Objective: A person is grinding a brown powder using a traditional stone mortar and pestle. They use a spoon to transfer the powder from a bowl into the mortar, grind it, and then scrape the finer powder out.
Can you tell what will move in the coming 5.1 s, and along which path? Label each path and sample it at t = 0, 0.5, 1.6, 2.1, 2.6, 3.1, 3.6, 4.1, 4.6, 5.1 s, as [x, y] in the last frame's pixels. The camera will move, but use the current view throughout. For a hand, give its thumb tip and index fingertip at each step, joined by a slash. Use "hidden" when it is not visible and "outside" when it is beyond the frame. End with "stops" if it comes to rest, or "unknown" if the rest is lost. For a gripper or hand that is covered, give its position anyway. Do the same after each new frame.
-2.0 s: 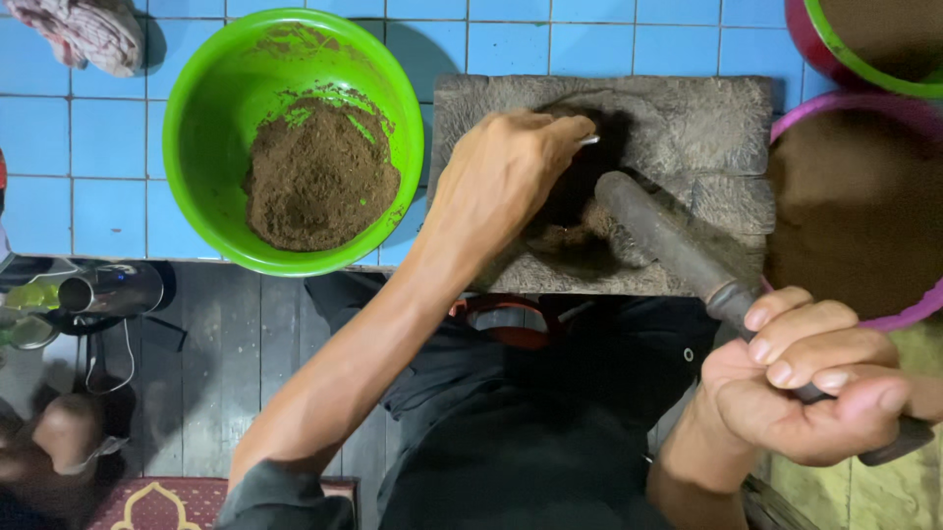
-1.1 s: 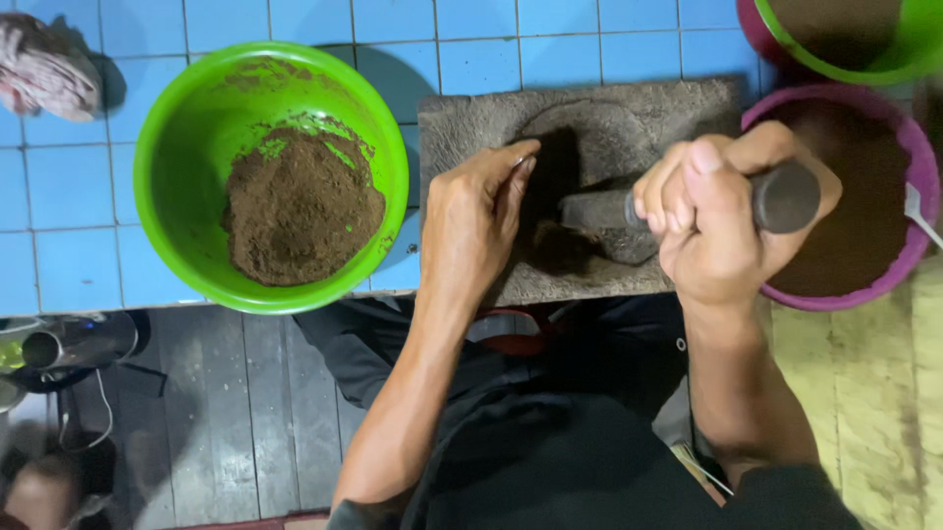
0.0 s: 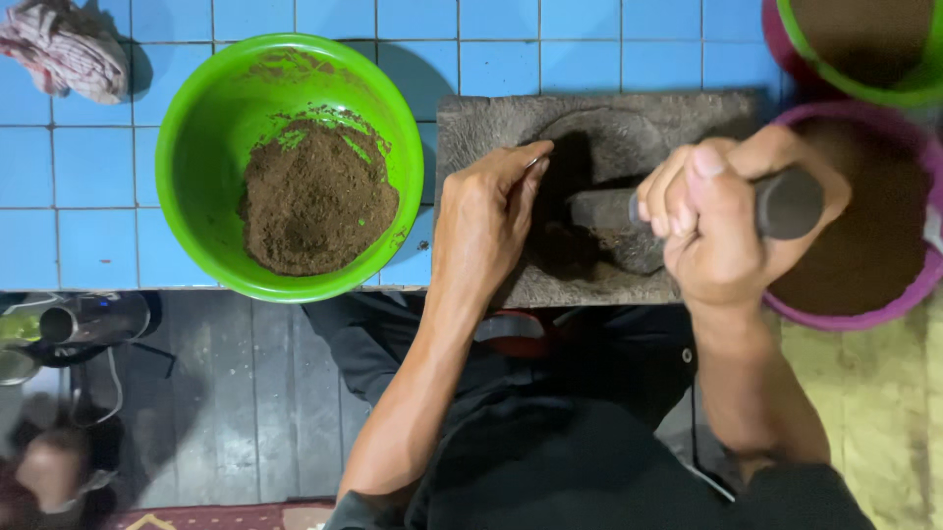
long dark pestle: [641, 208] [709, 257] [773, 301] [754, 292] [759, 290] [747, 264] [644, 212] [684, 209] [641, 250] [764, 296]
small metal spoon: [533, 163] [571, 181] [584, 246] [590, 180] [604, 198] [549, 178] [539, 175] [535, 176] [538, 179] [584, 223]
left hand: [539, 167]/[550, 148] [558, 195]/[554, 210] [569, 240]/[569, 239] [579, 191]/[585, 192] [584, 194]/[593, 180] [548, 184]/[563, 162] [541, 179]/[555, 157] [538, 176]/[555, 156] [537, 180]/[551, 158] [562, 241]/[577, 239]
right hand: [702, 157]/[703, 206] [844, 269]/[777, 308] [808, 348]/[880, 389] outside/[863, 367] [936, 357]/[881, 365] [907, 278]/[845, 299] [722, 129]/[718, 181] [764, 137]/[745, 203] [762, 226]/[740, 236] [878, 352]/[885, 372]

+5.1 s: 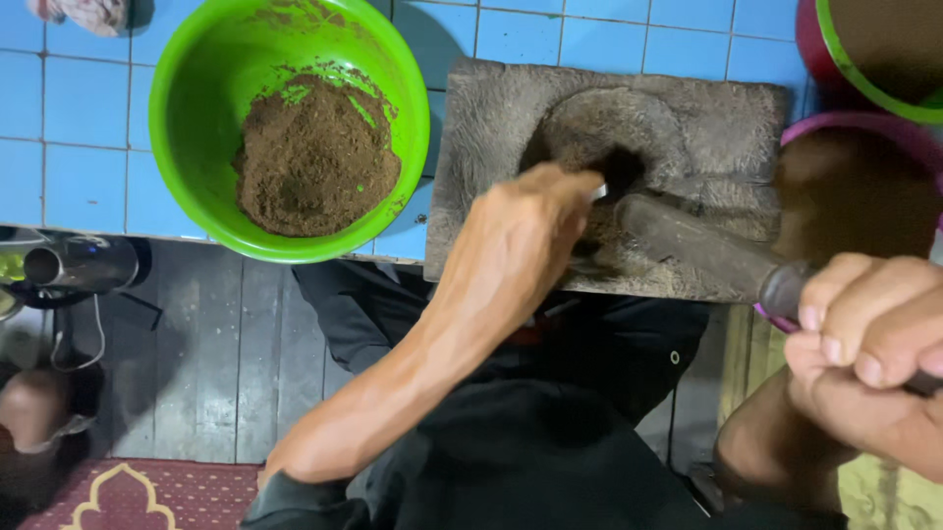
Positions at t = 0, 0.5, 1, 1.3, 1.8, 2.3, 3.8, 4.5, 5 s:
long dark pestle: [774, 287] [769, 294] [793, 318] [801, 323] [809, 324] [795, 322] [643, 194] [641, 205] [813, 284]
small metal spoon: [595, 194] [621, 136] [610, 200] [652, 188] [610, 200] [620, 161] [536, 141] [529, 144] [678, 157]
left hand: [570, 211]/[585, 212] [607, 148]/[595, 169] [603, 201]/[610, 202] [619, 197]/[632, 201] [594, 195]/[573, 221] [606, 167]/[611, 164] [542, 146]/[555, 125] [537, 144]/[550, 129] [651, 157]/[655, 166]
right hand: [888, 352]/[891, 374] [810, 332]/[876, 383] [847, 361]/[882, 415] outside/[896, 442] [940, 453]/[893, 428] [934, 482]/[890, 424] [743, 140]/[717, 210] [737, 158]/[734, 193] [933, 345]/outside

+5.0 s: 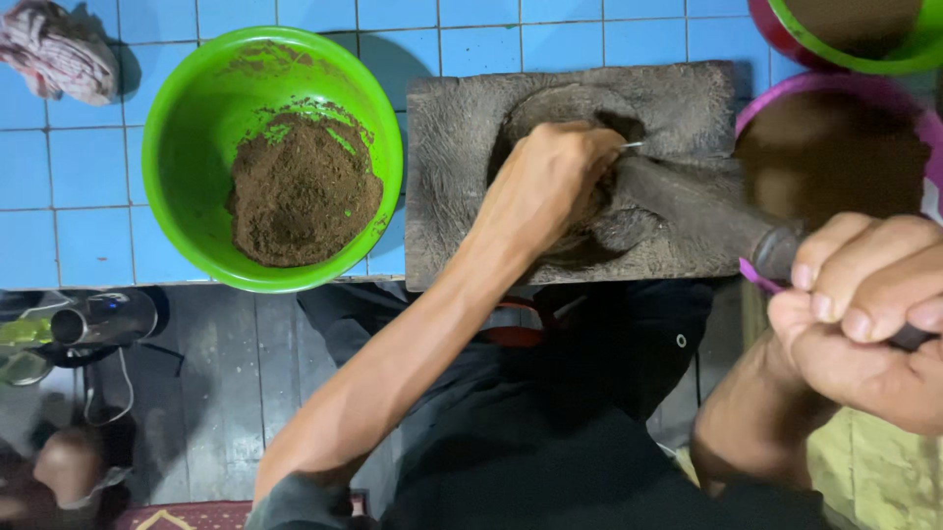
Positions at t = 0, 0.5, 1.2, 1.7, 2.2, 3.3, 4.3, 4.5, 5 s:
long dark pestle: [769, 250] [770, 271] [749, 252] [614, 203] [601, 196] [765, 270] [729, 264] [724, 243] [635, 190]
small metal spoon: [628, 146] [622, 210] [523, 149] [496, 142] [499, 148] [603, 226] [588, 195] [560, 162] [510, 137]
left hand: [603, 149]/[609, 157] [577, 203]/[612, 197] [518, 154]/[538, 127] [500, 148]/[513, 132] [499, 149]/[513, 132] [575, 216]/[589, 222] [549, 202]/[566, 203] [536, 167]/[555, 157] [507, 139]/[521, 121]
right hand: [889, 294]/[904, 327] [938, 418]/[861, 357] [810, 280]/[858, 326] [698, 167]/[685, 219] [678, 126]/[673, 191] outside/[865, 352] [906, 313]/[855, 333] [881, 288]/[862, 304] [750, 135]/[713, 201]

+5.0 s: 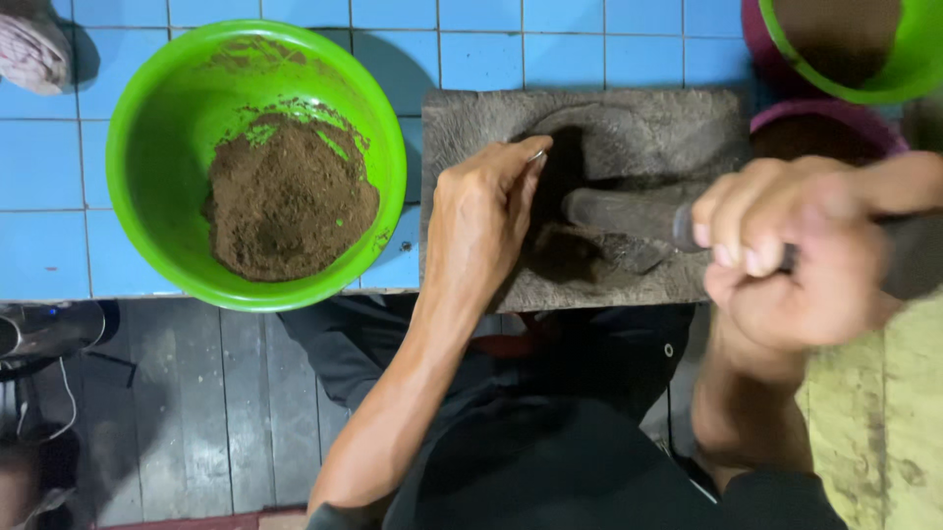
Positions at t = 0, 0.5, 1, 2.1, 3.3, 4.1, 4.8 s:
long dark pestle: [687, 225] [690, 193] [645, 207] [767, 310] stops
small metal spoon: [538, 155] [536, 143] [528, 145] [572, 212] [588, 209] [605, 160] [578, 189]
left hand: [536, 157]/[550, 138] [536, 155]/[551, 138] [534, 151]/[548, 134] [559, 213]/[552, 217] [578, 213]/[578, 212] [583, 162]/[582, 175] [553, 199]/[580, 170]
right hand: [821, 181]/[770, 242] [804, 134]/[768, 183] [712, 155]/[703, 197] [828, 351]/[863, 394] [822, 353]/[907, 386] [822, 359]/[903, 394] [789, 328]/[918, 393]

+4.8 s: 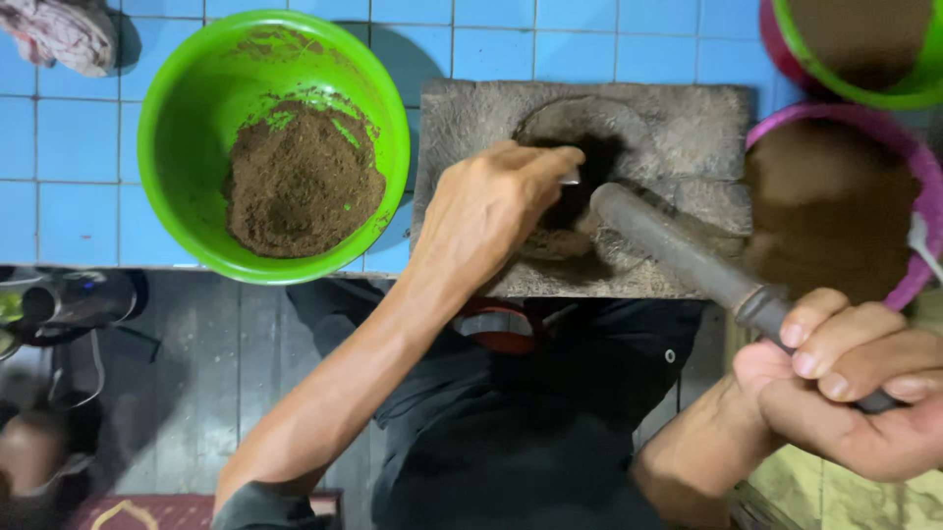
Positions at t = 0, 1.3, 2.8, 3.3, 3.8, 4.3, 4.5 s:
long dark pestle: [751, 305] [648, 204] [648, 208] [656, 221] [648, 210] [650, 187] [638, 178]
small metal spoon: [569, 180] [523, 137] [518, 142] [517, 147] [522, 145] [521, 132] [513, 125]
left hand: [545, 189]/[571, 161] [519, 150]/[532, 130] [518, 139]/[532, 121] [516, 141]/[532, 121] [517, 139]/[531, 126] [514, 136]/[529, 113] [512, 129]/[524, 107]
right hand: [774, 324]/[899, 390] [743, 168]/[741, 208] [763, 183]/[715, 241] [750, 174]/[735, 219] [712, 160]/[706, 208] [726, 136]/[720, 183] [743, 133]/[722, 165]

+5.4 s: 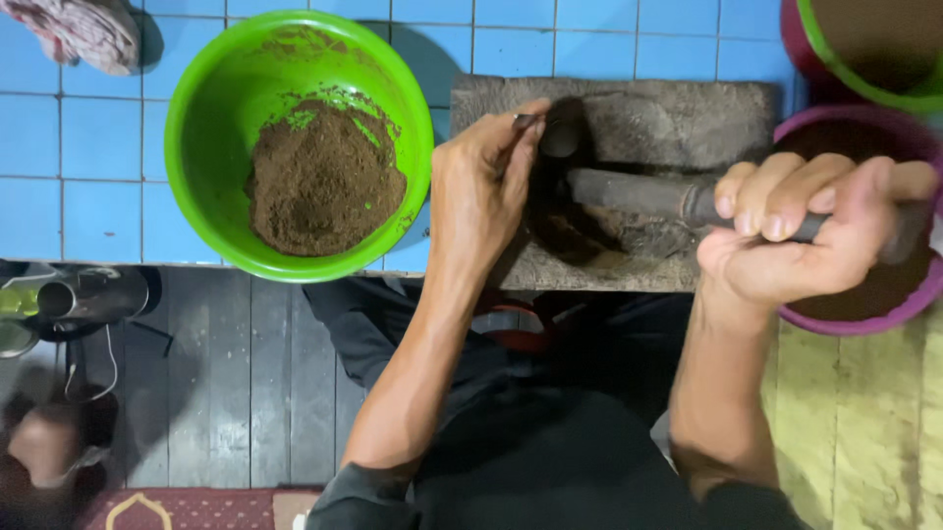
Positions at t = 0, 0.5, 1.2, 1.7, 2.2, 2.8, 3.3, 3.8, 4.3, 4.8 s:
long dark pestle: [695, 203] [706, 222] [683, 234] [686, 258] [803, 307] [805, 311] [808, 318] [802, 316] [793, 295] [690, 230]
small metal spoon: [536, 128] [540, 143] [542, 133] [549, 143] [633, 153] [630, 202] [607, 171] [660, 191] [611, 166] [544, 143]
left hand: [534, 130]/[547, 112] [534, 139]/[548, 120] [538, 138]/[551, 119] [550, 142]/[561, 121] [631, 162]/[599, 184] [586, 215]/[583, 227] [592, 177]/[599, 177] [636, 194]/[637, 204] [573, 178]/[597, 164] [550, 149]/[562, 133]
right hand: [882, 169]/[816, 212] [886, 189]/[816, 231] [835, 218]/[816, 251] [784, 282]/[799, 296] outside/[895, 409] [789, 370]/[891, 421] [832, 333]/[885, 417] [880, 365]/[883, 423] [899, 361]/[922, 387] [854, 221]/[795, 247]

